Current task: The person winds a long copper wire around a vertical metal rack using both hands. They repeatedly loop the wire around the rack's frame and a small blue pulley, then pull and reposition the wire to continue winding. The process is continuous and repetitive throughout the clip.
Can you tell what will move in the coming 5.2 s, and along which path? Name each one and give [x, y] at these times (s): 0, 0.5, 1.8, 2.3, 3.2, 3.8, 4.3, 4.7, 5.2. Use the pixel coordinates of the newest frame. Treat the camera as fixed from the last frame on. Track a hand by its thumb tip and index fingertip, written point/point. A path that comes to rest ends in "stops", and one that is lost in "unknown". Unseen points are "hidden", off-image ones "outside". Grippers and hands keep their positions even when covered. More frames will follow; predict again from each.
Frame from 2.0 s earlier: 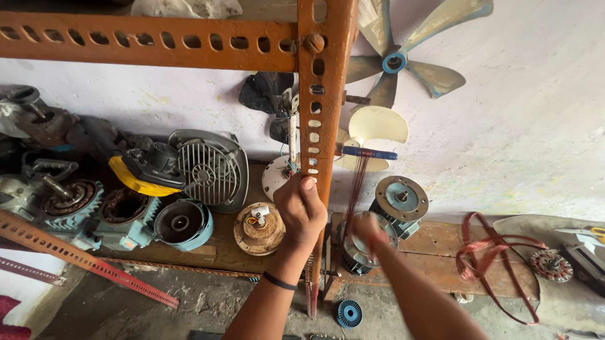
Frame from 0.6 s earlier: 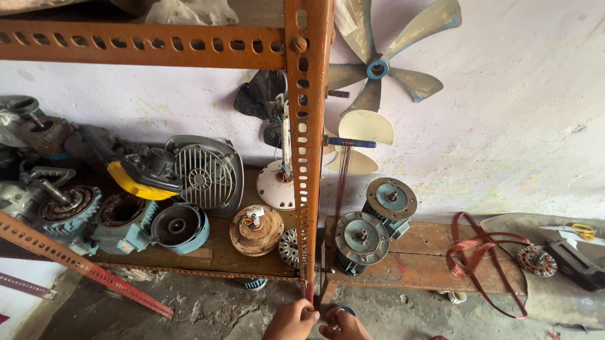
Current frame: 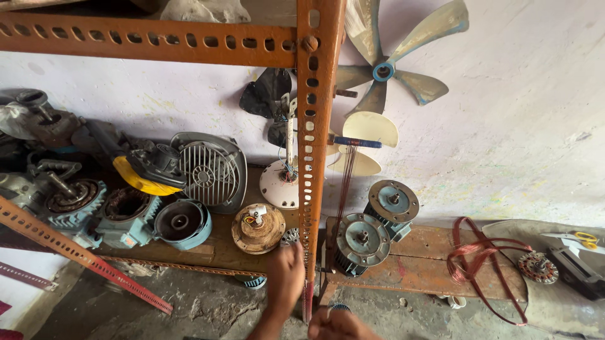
left hand: [300, 246]/[301, 267] [313, 79]/[315, 97] [300, 86]/[310, 100] [304, 94]/[312, 107] [302, 90]/[309, 102] [301, 91]/[309, 104] [306, 93]/[312, 108] [302, 91]/[312, 103] [303, 88]/[311, 102]
right hand: [318, 328]/[316, 333] [376, 164]/[387, 167] [365, 170]/[379, 175] [330, 281]/[329, 286] [348, 168]/[349, 172] [350, 267]/[346, 282] [332, 275]/[333, 283] [334, 286]/[324, 293] [365, 110]/[362, 108]

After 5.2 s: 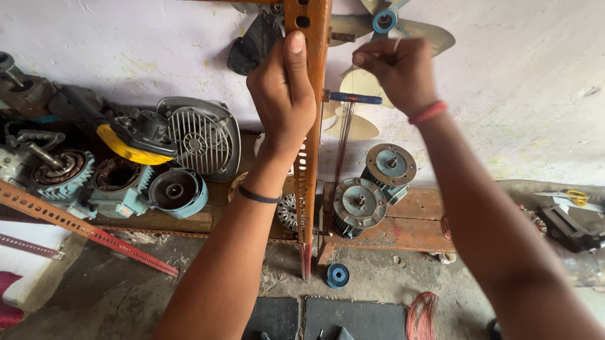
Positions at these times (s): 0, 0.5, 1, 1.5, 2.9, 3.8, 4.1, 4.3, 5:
long copper wire: [341, 151] [344, 158] [342, 152] [343, 160] [348, 168] [341, 160] [345, 163] [344, 160] [342, 158]
right hand: [363, 70]/[359, 68] [324, 258]/[323, 262] [362, 171]/[376, 177] [339, 208]/[339, 208] [334, 249]/[325, 247] [359, 94]/[353, 97] [334, 213]/[337, 219] [319, 263]/[318, 269] [347, 114]/[345, 117]

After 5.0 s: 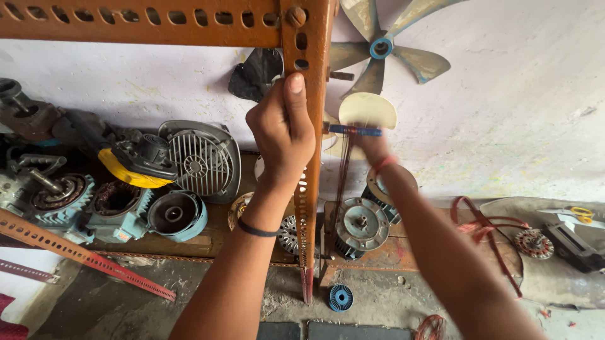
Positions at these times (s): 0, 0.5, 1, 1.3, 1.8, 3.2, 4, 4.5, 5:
right hand: [346, 135]/[345, 137] [326, 287]/[324, 292] [363, 106]/[364, 113] [333, 251]/[334, 256] [356, 233]/[352, 233] [352, 122]/[350, 124] [360, 214]/[358, 216] [344, 205]/[345, 208] [337, 291]/[331, 294]

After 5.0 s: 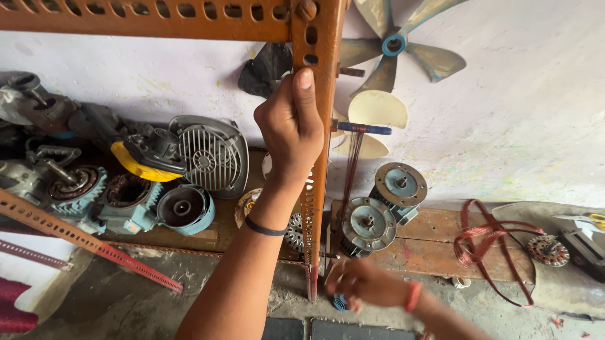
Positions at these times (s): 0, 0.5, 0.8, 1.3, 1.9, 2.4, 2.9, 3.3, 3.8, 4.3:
right hand: [341, 290]/[335, 292] [369, 121]/[364, 122] [337, 267]/[336, 272] [364, 229]/[365, 232] [339, 259]/[338, 264] [364, 244]/[378, 249] [353, 212]/[351, 213] [339, 292]/[332, 296] [359, 121]/[362, 126] [329, 308]/[327, 312]

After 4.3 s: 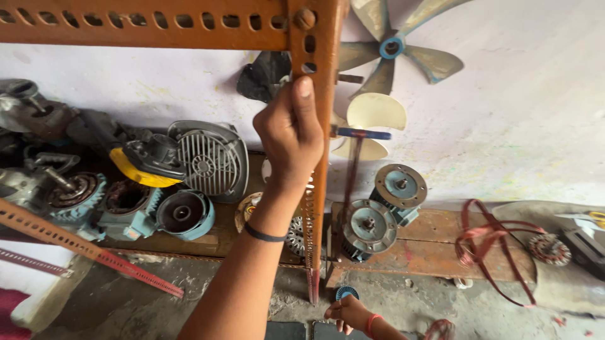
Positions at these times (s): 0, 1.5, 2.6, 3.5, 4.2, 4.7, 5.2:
left hand: [304, 81]/[311, 89] [300, 76]/[299, 94] [308, 90]/[315, 101] [307, 82]/[316, 98] [301, 85]/[313, 96] [306, 74]/[313, 93] [301, 91]/[312, 103]
right hand: [330, 312]/[328, 315] [351, 260]/[340, 259] [345, 242]/[347, 247] [382, 127]/[409, 136] [328, 287]/[328, 293] [380, 103]/[387, 101] [337, 287]/[333, 289]

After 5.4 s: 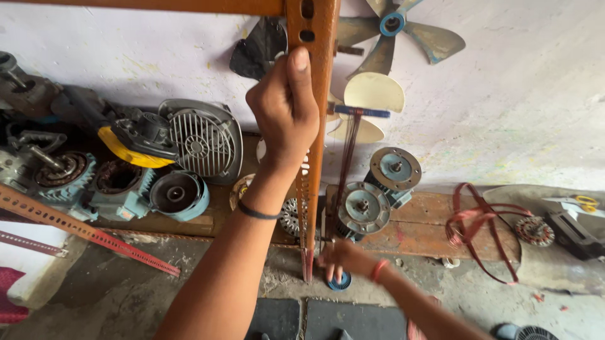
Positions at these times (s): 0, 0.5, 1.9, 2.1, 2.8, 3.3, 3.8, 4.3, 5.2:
right hand: [325, 257]/[319, 262] [363, 88]/[361, 87] [336, 224]/[336, 228] [323, 270]/[321, 276] [355, 111]/[350, 111] [323, 272]/[322, 278] [368, 83]/[367, 83] [327, 266]/[325, 271] [344, 198]/[342, 203]

